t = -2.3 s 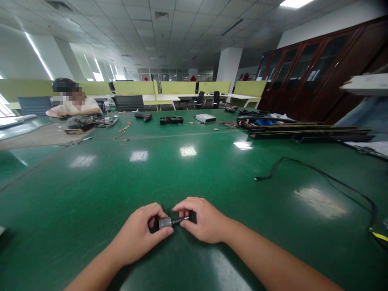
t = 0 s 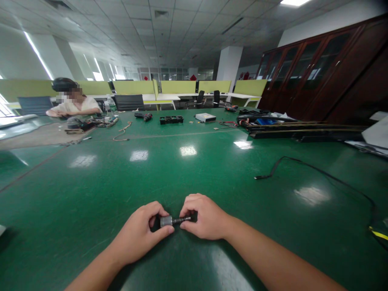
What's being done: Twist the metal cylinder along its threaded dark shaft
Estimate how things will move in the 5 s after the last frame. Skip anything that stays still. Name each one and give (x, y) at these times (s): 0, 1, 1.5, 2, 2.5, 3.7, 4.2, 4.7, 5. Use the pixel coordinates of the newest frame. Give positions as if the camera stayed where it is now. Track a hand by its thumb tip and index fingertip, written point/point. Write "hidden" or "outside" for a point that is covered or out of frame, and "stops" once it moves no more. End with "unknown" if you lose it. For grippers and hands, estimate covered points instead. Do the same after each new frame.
black coil spring: (186, 218) (180, 219) (181, 220) (180, 221) (181, 220) (181, 222) (182, 221) (196, 208) (195, 214)
right hand: (183, 227)/(184, 222) (182, 227)/(176, 218) (179, 227)/(176, 223) (179, 228)/(175, 223) (175, 227)/(171, 223) (180, 231)/(176, 224) (181, 229)/(181, 225) (195, 215)/(194, 213) (194, 220)/(193, 218)

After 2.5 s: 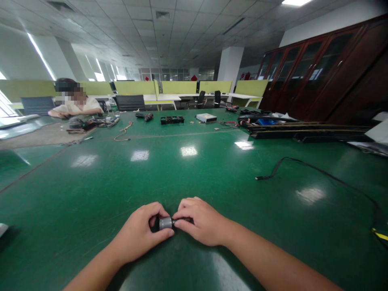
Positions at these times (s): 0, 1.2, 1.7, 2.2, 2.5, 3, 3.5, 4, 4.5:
black coil spring: (181, 221) (181, 222) (182, 221) (197, 209) (195, 214) (180, 222) stops
right hand: (175, 227)/(172, 223) (180, 231)/(176, 224) (182, 230)/(181, 225) (195, 215)/(195, 214) (194, 220)/(193, 219) (184, 231)/(174, 220) (183, 231)/(176, 223) (181, 232)/(177, 225) (181, 231)/(178, 225)

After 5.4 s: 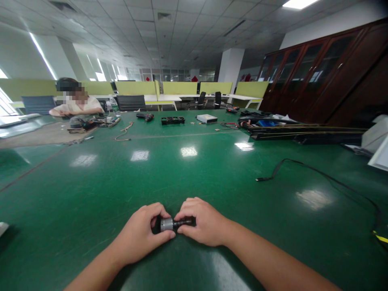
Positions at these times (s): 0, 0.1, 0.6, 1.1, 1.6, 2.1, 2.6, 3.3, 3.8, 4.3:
black coil spring: (182, 222) (181, 222) (182, 223) (182, 223) (186, 220) (193, 212) (193, 212) (180, 221) stops
right hand: (180, 233)/(175, 226) (179, 232)/(174, 226) (179, 231)/(176, 226) (180, 230)/(179, 225) (182, 227)/(181, 223) (189, 218)/(188, 217) (190, 219)/(190, 217) (181, 228)/(177, 220) (179, 227)/(176, 223) (178, 231)/(175, 226)

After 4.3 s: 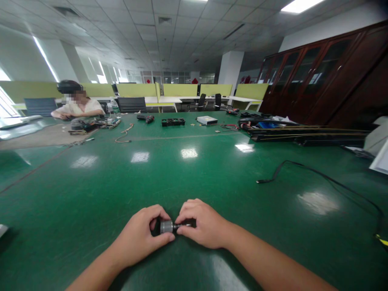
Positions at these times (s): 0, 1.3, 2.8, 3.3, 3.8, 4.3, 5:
black coil spring: (181, 226) (181, 225) (183, 219) (194, 213) (194, 214) (179, 223) (183, 223)
left hand: (172, 236)/(168, 227) (173, 235)/(168, 227) (171, 228)/(167, 223) (171, 227)/(166, 223) (171, 227)/(166, 223) (171, 230)/(168, 224) (173, 234)/(169, 226)
right hand: (178, 234)/(176, 228) (180, 233)/(175, 228) (184, 225)/(181, 221) (193, 217)/(190, 216) (192, 220)/(189, 218) (185, 228)/(173, 216) (179, 233)/(174, 226)

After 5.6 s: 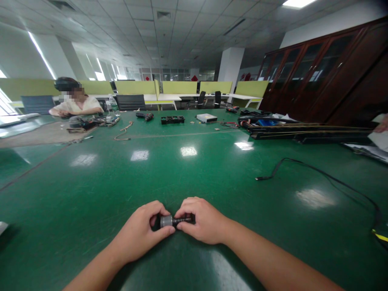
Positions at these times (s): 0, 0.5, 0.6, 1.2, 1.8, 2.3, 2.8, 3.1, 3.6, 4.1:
black coil spring: (181, 220) (180, 220) (180, 220) (181, 220) (182, 220) (189, 218) (194, 204) (190, 212) (180, 220) (181, 220)
right hand: (179, 227)/(176, 223) (180, 226)/(176, 222) (179, 226)/(176, 222) (180, 227)/(177, 222) (181, 226)/(178, 223) (188, 223)/(186, 221) (193, 208)/(191, 207) (188, 219)/(184, 217) (183, 226)/(176, 221) (181, 227)/(175, 222)

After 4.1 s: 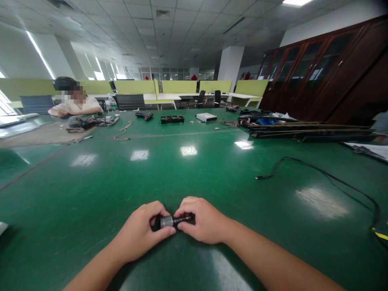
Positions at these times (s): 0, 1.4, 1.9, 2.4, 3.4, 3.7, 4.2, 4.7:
black coil spring: (181, 220) (182, 221) (182, 221) (182, 222) (182, 222) (183, 221) (190, 221) (191, 220)
right hand: (181, 227)/(175, 222) (182, 228)/(177, 224) (181, 227)/(178, 224) (181, 229)/(178, 223) (181, 229)/(181, 224) (184, 229)/(184, 224) (188, 228)/(188, 224) (189, 227)/(189, 223)

